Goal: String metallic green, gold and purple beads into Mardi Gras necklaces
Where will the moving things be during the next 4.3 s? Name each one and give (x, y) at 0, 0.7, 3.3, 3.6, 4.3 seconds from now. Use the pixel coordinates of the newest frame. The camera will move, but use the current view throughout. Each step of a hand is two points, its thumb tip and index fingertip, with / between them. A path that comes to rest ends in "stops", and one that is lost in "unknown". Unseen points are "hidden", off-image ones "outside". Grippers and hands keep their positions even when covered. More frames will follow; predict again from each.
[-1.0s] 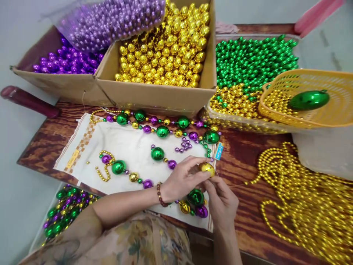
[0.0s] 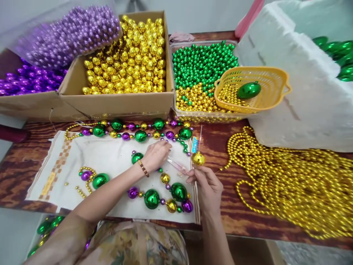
long beading needle: (200, 140) (199, 143) (148, 129) (148, 129) (147, 142)
large gold bead: (198, 159) (199, 161) (152, 147) (153, 147) (153, 155)
small green bead: hidden hidden (151, 137) (151, 138) (149, 146)
left hand: (169, 151)/(170, 152) (173, 145)/(173, 147) (58, 95)/(58, 91) (60, 94)/(59, 91) (123, 130)/(129, 123)
right hand: (196, 170)/(194, 170) (198, 171)/(196, 172) (152, 155)/(152, 158) (154, 154)/(155, 157) (158, 164)/(155, 167)

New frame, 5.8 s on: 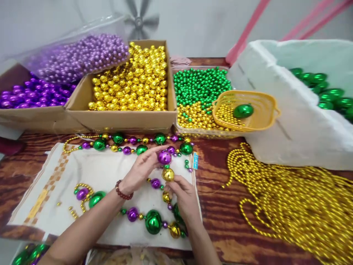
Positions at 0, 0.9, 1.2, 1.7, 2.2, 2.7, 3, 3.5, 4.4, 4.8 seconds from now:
long beading needle: (167, 166) (184, 155) (179, 152) (155, 152) (151, 153) (150, 151) (153, 159) (166, 157) (206, 139) (181, 149)
large gold bead: (168, 174) (183, 180) (182, 180) (170, 179) (166, 179) (165, 178) (160, 171) (152, 171) (149, 161) (142, 165)
small green bead: (167, 166) (186, 172) (183, 170) (164, 168) (159, 168) (158, 167) (153, 161) (150, 162) (158, 159) hidden
large purple bead: (164, 157) (182, 162) (179, 160) (159, 159) (155, 159) (154, 157) (149, 152) (155, 154) (167, 155) hidden
small gold bead: hidden hidden hidden (147, 142) (142, 142) (143, 144) (143, 143) (157, 143) hidden hidden
left hand: (157, 151)/(166, 146) (197, 116)/(199, 118) (193, 121)/(197, 119) (145, 138)/(151, 137) (142, 139)/(140, 139) (144, 142)/(140, 139) (145, 142)/(146, 138) (158, 140)/(162, 141) (185, 152)/(183, 154) (165, 151)/(164, 152)
right hand: (170, 180)/(167, 183) (186, 186)/(182, 191) (186, 188)/(183, 193) (175, 187)/(172, 193) (171, 187)/(169, 193) (169, 186)/(168, 192) (161, 180)/(161, 183) (167, 163)/(166, 162) (207, 133)/(202, 137) (197, 134)/(191, 138)

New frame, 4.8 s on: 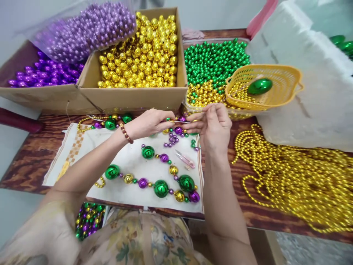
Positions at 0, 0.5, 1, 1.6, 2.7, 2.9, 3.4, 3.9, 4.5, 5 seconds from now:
long beading needle: (192, 121) (239, 122) (317, 122) (213, 140) (203, 145) (177, 151) (167, 154) (166, 148) (191, 134) (169, 130)
large gold bead: (152, 141) (145, 146) (139, 150) stops
small gold bead: hidden (142, 124) (124, 133) hidden (129, 138) stops
jumbo green bead: (260, 87) (260, 87) (260, 87) (260, 87) (178, 134) (151, 126) (148, 124) (157, 129) (192, 149) (177, 146)
left hand: (175, 124)/(174, 127) (143, 124)/(144, 121) (128, 134)/(128, 135) (219, 110)/(220, 108) (178, 129)/(179, 125) (146, 118)/(154, 122) (140, 118)/(149, 121) (154, 127)/(155, 120) (165, 144)/(168, 146) (157, 127)/(159, 126)
right hand: (209, 105)/(203, 111) (240, 116)/(236, 124) (286, 129)/(281, 132) (212, 151)/(204, 149) (200, 156)/(198, 151) (183, 160)/(178, 160) (174, 165)/(169, 164) (173, 160)/(168, 160) (192, 160)/(189, 166) (182, 158)/(178, 161)

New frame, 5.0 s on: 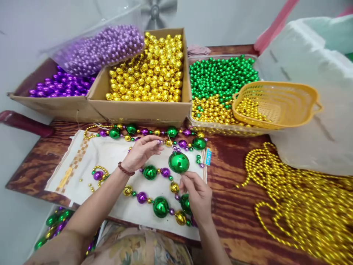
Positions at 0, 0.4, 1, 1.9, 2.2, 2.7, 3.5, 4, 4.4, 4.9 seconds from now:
long beading needle: (172, 144) (155, 151) (147, 149) (149, 148) (149, 148) (152, 149) (164, 148) (164, 150) (157, 156) (148, 160)
jumbo green bead: (179, 162) (164, 164) (159, 164) (160, 162) (159, 162) (157, 157) (158, 163) stops
small lilac bead: (162, 143) (140, 135) (138, 136) (137, 136) (138, 136) (145, 146) hidden hidden hidden hidden
large gold bead: hidden hidden hidden hidden hidden hidden hidden (120, 83) (133, 130) (132, 131)
left hand: (159, 141)/(161, 140) (139, 133)/(143, 131) (136, 132)/(139, 137) (137, 134)/(141, 133) (137, 134)/(141, 133) (143, 137)/(147, 138) (133, 93)/(129, 94) (129, 89)/(129, 73) (130, 126)/(136, 121) (128, 128)/(132, 128)
right hand: (183, 176)/(179, 178) (172, 177)/(167, 178) (166, 177)/(162, 178) (165, 174)/(162, 177) (164, 174)/(160, 177) (161, 164)/(159, 168) (164, 155)/(159, 156) (161, 158)/(153, 155) (159, 167)/(155, 166) (155, 171)/(150, 170)

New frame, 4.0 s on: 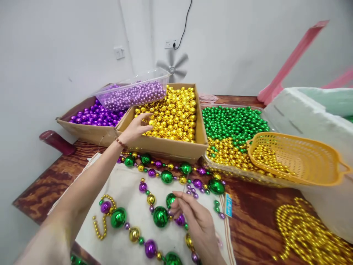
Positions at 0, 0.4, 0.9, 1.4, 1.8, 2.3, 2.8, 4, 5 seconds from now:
partly strung bead necklace: (172, 259) (172, 259) (172, 259) (172, 259) (172, 259) (172, 259) (172, 259) (172, 259) outside
long beading needle: (183, 191) (173, 196) (163, 199) (164, 197) (168, 187) (181, 202) (186, 194) (165, 185) (222, 182)
large gold bead: (147, 121) (155, 163) (154, 163) (157, 169) (170, 199) (180, 221) (186, 212) (174, 202) hidden
small green bead: hidden hidden hidden hidden hidden hidden (200, 182) (157, 167) (189, 186)
left hand: (154, 127)/(155, 115) (152, 160)/(156, 156) (148, 161)/(151, 161) (152, 168)/(155, 161) (161, 182)/(166, 175) (219, 213)/(219, 217) (202, 186)/(203, 181) (156, 167)/(161, 162) (193, 187)/(191, 195)
right hand: (180, 200)/(172, 195) (175, 209)/(170, 207) (170, 215)/(164, 211) (169, 212)/(163, 211) (174, 212)/(167, 212) (182, 232)/(176, 235) (183, 224)/(178, 225) (178, 216)/(172, 212) (220, 179)/(216, 182)

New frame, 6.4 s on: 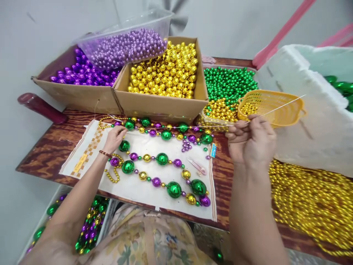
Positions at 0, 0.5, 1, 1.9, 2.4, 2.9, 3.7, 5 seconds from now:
long beading needle: (283, 105) (271, 124) (229, 109) (219, 173) (206, 165) (191, 155) stops
left hand: (125, 130)/(127, 132) (117, 133)/(118, 134) (191, 142)/(189, 148) (138, 138)/(137, 141) (148, 139)/(149, 137) (95, 110)/(95, 112) outside (37, 112)/(36, 115)
right hand: (249, 117)/(249, 118) (249, 127)/(247, 131) (214, 119)/(209, 123) (216, 167)/(215, 166) (176, 143)/(175, 144) (149, 144)/(149, 146) (89, 188)/(89, 197) (57, 156)/(62, 168)

